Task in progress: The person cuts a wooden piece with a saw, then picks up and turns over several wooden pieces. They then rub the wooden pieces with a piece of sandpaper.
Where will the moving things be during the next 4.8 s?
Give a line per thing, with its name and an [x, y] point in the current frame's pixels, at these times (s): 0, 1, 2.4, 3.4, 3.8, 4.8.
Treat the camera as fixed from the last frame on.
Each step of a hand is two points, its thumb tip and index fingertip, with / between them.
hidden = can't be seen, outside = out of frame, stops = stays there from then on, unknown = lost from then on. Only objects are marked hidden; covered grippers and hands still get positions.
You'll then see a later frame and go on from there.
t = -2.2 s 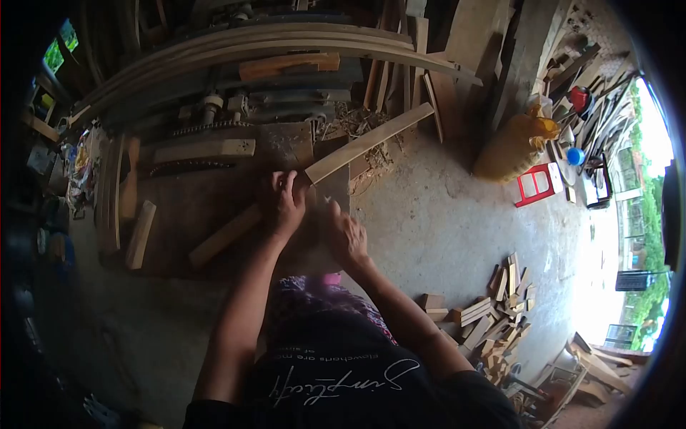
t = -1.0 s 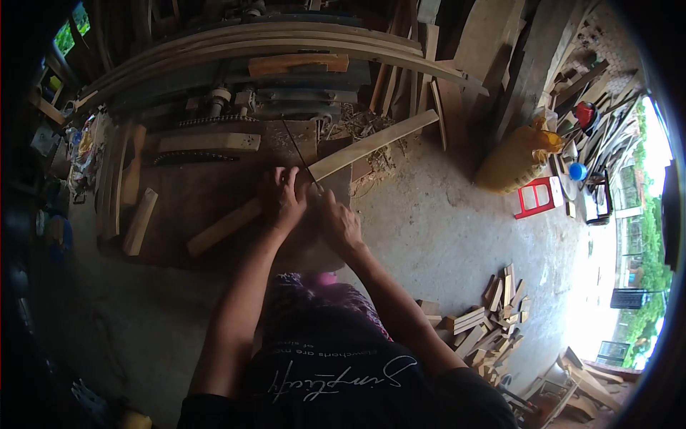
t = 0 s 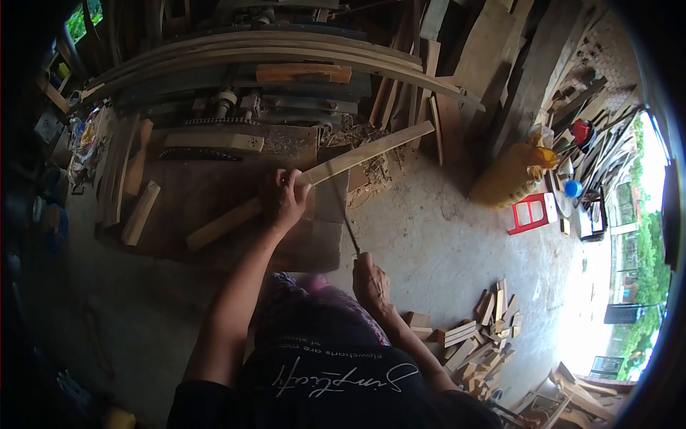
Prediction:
long thin metal file: [345, 218] [308, 171] [317, 190] [333, 194] [313, 182] [304, 178]
left hand: [306, 186]/[297, 173] [304, 187]/[296, 172] [307, 188]/[300, 174] [302, 179]/[299, 180] [299, 173]/[291, 181] [296, 169]/[289, 181]
right hand: [358, 267]/[362, 264] [326, 218]/[332, 215] [336, 240]/[342, 236] [347, 253]/[354, 251] [331, 235]/[337, 231] [318, 216]/[322, 215]

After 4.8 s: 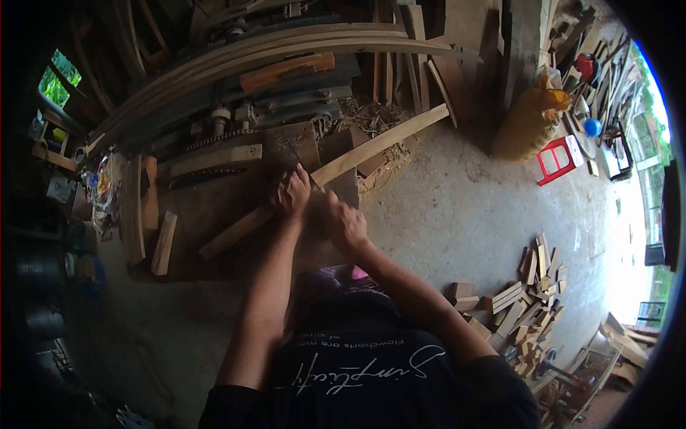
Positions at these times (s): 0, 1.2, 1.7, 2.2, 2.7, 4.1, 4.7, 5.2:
long thin metal file: [308, 174] [299, 164] [307, 173] [318, 193] [299, 168] [316, 190] [302, 176] [314, 192]
long curved wooden strip: [320, 177] [308, 181] stops
right hand: [329, 208]/[333, 206] [325, 206]/[332, 200] [338, 222]/[342, 212] [346, 241]/[353, 233] [332, 216]/[338, 202] [344, 239]/[351, 226] [330, 217]/[336, 208] [340, 234]/[346, 224]

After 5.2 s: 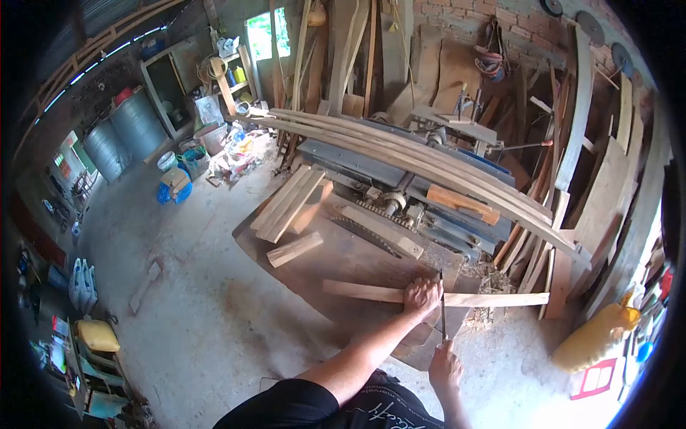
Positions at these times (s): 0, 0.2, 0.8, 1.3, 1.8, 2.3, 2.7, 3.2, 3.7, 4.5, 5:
long thin metal file: [443, 308] [442, 283] [442, 301] [442, 281] [442, 300] [442, 299] [442, 288] [442, 294] [444, 306] [445, 298] [443, 295]
right hand: [439, 345]/[446, 342] [436, 324]/[445, 317] [437, 344]/[449, 334] [437, 323]/[447, 316] [442, 343]/[448, 333] [443, 348]/[448, 339] [441, 332]/[448, 322] [438, 339]/[445, 329] [436, 348]/[443, 343] [439, 331]/[446, 323] [440, 333]/[445, 328]

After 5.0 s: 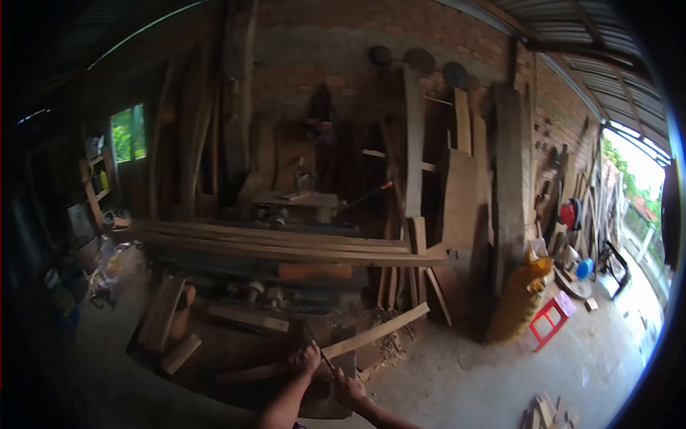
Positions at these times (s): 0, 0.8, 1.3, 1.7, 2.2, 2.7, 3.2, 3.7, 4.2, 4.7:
right hand: [336, 383]/[339, 377] [344, 394]/[346, 383] [339, 384]/[341, 373] [336, 382]/[338, 370] [338, 388]/[341, 378] [346, 394]/[347, 382] [335, 383]/[337, 372] [345, 392]/[347, 384] stops

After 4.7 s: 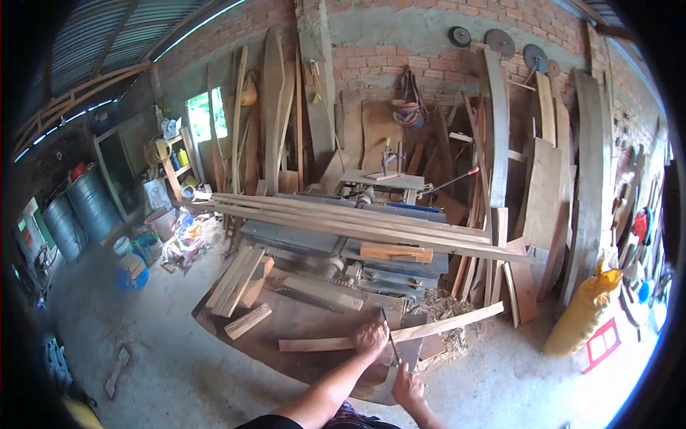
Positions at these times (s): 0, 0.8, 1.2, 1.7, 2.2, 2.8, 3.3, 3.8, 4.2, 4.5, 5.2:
long thin metal file: [391, 338] [390, 336] [388, 328] [390, 333] [391, 337] [390, 337] [390, 334] [389, 328] [390, 330] [388, 323] [388, 324]
right hand: [399, 376]/[402, 368] [398, 378]/[403, 366] [397, 370]/[401, 365] [398, 375]/[403, 363] [399, 379]/[405, 367] [400, 375]/[404, 365] [400, 372]/[405, 364] [397, 366]/[400, 361] [399, 372]/[402, 359] [395, 360]/[398, 353] [397, 365]/[400, 361]

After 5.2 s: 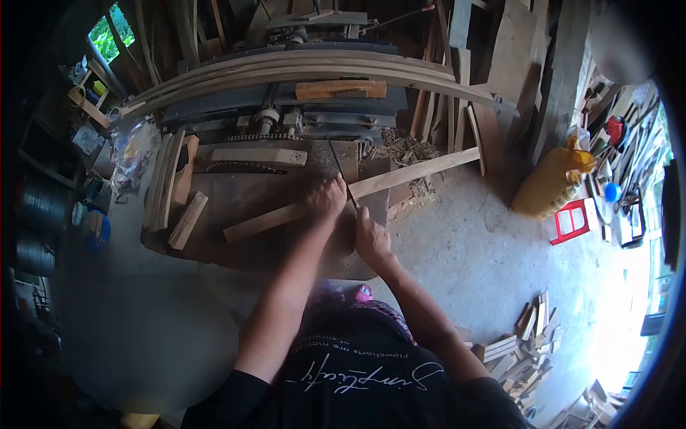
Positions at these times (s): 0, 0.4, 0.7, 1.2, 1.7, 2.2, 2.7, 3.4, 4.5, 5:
long thin metal file: [343, 178] [342, 177] [340, 172] [351, 195] [347, 191] [343, 181] [349, 197] [345, 184] [348, 181] [339, 166]
right hand: [363, 229]/[366, 223] [363, 224]/[364, 218] [361, 222]/[364, 212] [368, 239]/[371, 225] [370, 239]/[372, 231] [364, 230]/[364, 216] [375, 245]/[376, 236] [367, 235]/[370, 224] [369, 232]/[372, 218] [360, 213]/[360, 201]

